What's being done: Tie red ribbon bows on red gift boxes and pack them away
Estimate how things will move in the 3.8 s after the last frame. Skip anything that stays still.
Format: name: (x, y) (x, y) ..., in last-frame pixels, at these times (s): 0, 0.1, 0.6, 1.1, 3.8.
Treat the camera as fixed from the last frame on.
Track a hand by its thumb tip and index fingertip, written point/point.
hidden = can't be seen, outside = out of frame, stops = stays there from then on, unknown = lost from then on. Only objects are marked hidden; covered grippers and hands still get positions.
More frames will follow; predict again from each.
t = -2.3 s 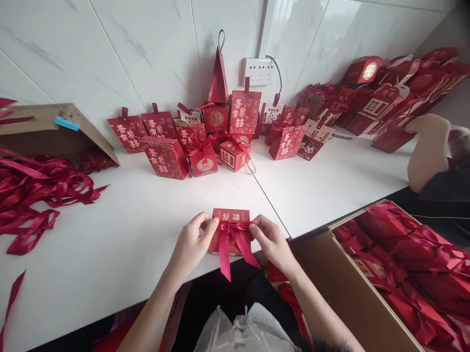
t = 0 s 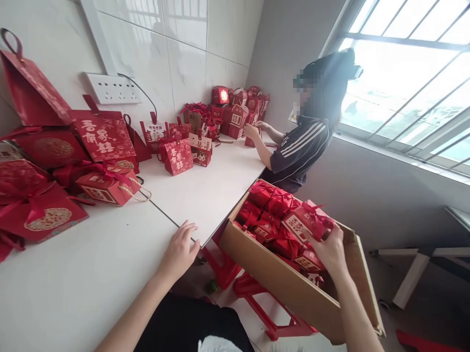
red gift box with ribbon bow: (307, 224) (321, 227) (276, 226) (303, 226) hidden
left hand: (197, 239)/(199, 230) (196, 239)/(199, 231) (279, 257)/(274, 218) unknown
right hand: (302, 231)/(319, 220) (311, 233)/(330, 222) (295, 229)/(275, 224) (303, 235)/(314, 224) unknown

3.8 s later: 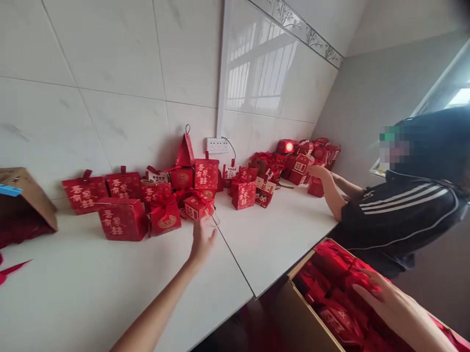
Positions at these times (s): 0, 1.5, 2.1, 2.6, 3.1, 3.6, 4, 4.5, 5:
red gift box with bow and gold rope handles: (198, 205) (197, 259) (197, 265) stops
left hand: (215, 232)/(212, 221) (190, 266)/(181, 244) (181, 262)/(183, 245) (176, 270)/(178, 266) (190, 256)/(193, 257) (192, 254)/(192, 260) (193, 255)/(193, 258) (193, 255)/(191, 261) (186, 253)/(185, 247)

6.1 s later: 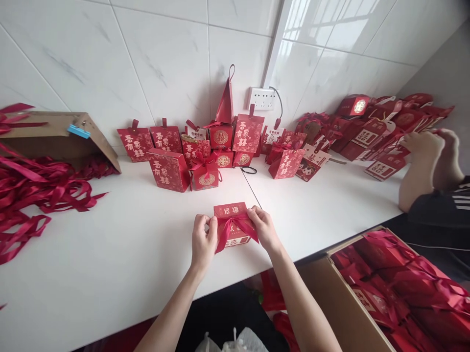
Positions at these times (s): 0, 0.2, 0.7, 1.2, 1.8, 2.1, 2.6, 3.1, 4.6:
red gift box with bow and gold rope handles: (234, 225) (233, 225) (257, 225) (358, 256) outside outside (392, 268) (382, 269) (382, 269)
red gift box with gold emblem and red cord handles: (205, 176) (205, 176) (205, 176) (205, 176) (205, 176) (205, 176) (205, 176) (205, 176) (264, 246)
left hand: (214, 217)/(211, 230) (216, 216)/(211, 227) (255, 249)/(257, 253) (317, 287)/(323, 295) (284, 224)/(275, 230) (282, 225)/(273, 231) (282, 231)/(276, 237) (260, 205)/(259, 204) (266, 231)/(264, 235)
right hand: (248, 208)/(252, 221) (254, 212)/(253, 215) (251, 237)/(272, 208) (296, 252)/(343, 235) (409, 278)/(353, 258) (426, 296)/(420, 276) (371, 264)/(388, 258) (368, 260)/(374, 248) (281, 258)/(276, 255)

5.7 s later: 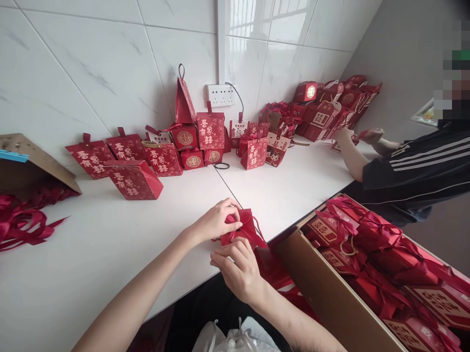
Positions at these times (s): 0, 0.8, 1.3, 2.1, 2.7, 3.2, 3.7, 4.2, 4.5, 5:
red gift box with gold emblem and red cord handles: (239, 230) (239, 233) (239, 233) (238, 234) (241, 231) (279, 223) (357, 242) (394, 264) (364, 245) hidden
left hand: (240, 223)/(237, 225) (242, 226)/(237, 228) (236, 216)/(233, 210) (221, 226)/(219, 237) (231, 227)/(228, 236) (278, 252)/(277, 259) (277, 224)/(277, 231) (269, 229)/(271, 234) (267, 230)/(270, 236) (264, 231)/(271, 234)
right hand: (215, 256)/(210, 258) (257, 239)/(268, 253) (246, 212)/(254, 218) (251, 216)/(255, 226) (248, 256)/(253, 205) (278, 236)/(309, 214) (401, 251)/(354, 240) (383, 268)/(408, 259) (357, 254)/(373, 245) (311, 201)/(313, 192)

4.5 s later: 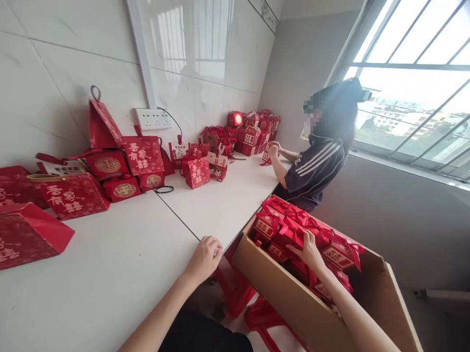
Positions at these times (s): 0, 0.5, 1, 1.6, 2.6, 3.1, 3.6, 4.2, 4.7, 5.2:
red floral wedge-shaped gift box with ribbon tab: (197, 172) (197, 172) (192, 179) (151, 260) (143, 279) (142, 279) (148, 271) (193, 246) (252, 246) (265, 244)
left hand: (218, 249)/(222, 254) (217, 251)/(223, 252) (226, 261)/(228, 258) (183, 314)/(188, 314) (138, 261)/(146, 251) (137, 262)/(141, 256) (136, 272)/(122, 245) (180, 265)/(159, 227) (232, 238)/(230, 223) (238, 238)/(235, 222)
right hand: (290, 244)/(298, 233) (250, 209)/(251, 202) (189, 165)/(188, 171) (185, 252)/(171, 267) (154, 255)/(149, 259) (156, 257)/(152, 262) (164, 242)/(163, 244) (218, 219)/(212, 226) unknown

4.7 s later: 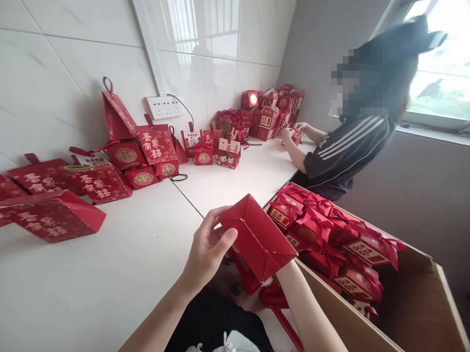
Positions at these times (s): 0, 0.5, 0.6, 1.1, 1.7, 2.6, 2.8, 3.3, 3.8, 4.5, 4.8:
red floral wedge-shaped gift box with ribbon tab: (256, 238) (275, 234) (309, 223) (327, 248) (280, 231) hidden hidden (272, 239) stops
red and cream gift box with cartoon couple: (228, 154) (228, 154) (228, 154) (228, 154) (228, 154) (209, 171) (204, 175) (165, 252) (171, 268) (183, 253) (183, 252)
left hand: (236, 227)/(235, 211) (243, 227)/(243, 210) (240, 228)/(241, 219) (231, 233)/(234, 236) (230, 235)/(235, 238) (230, 239)/(235, 239) (234, 238)/(237, 241) (89, 249)/(100, 244) (169, 255)/(169, 222) (177, 241)/(167, 228) (172, 232)/(169, 232)

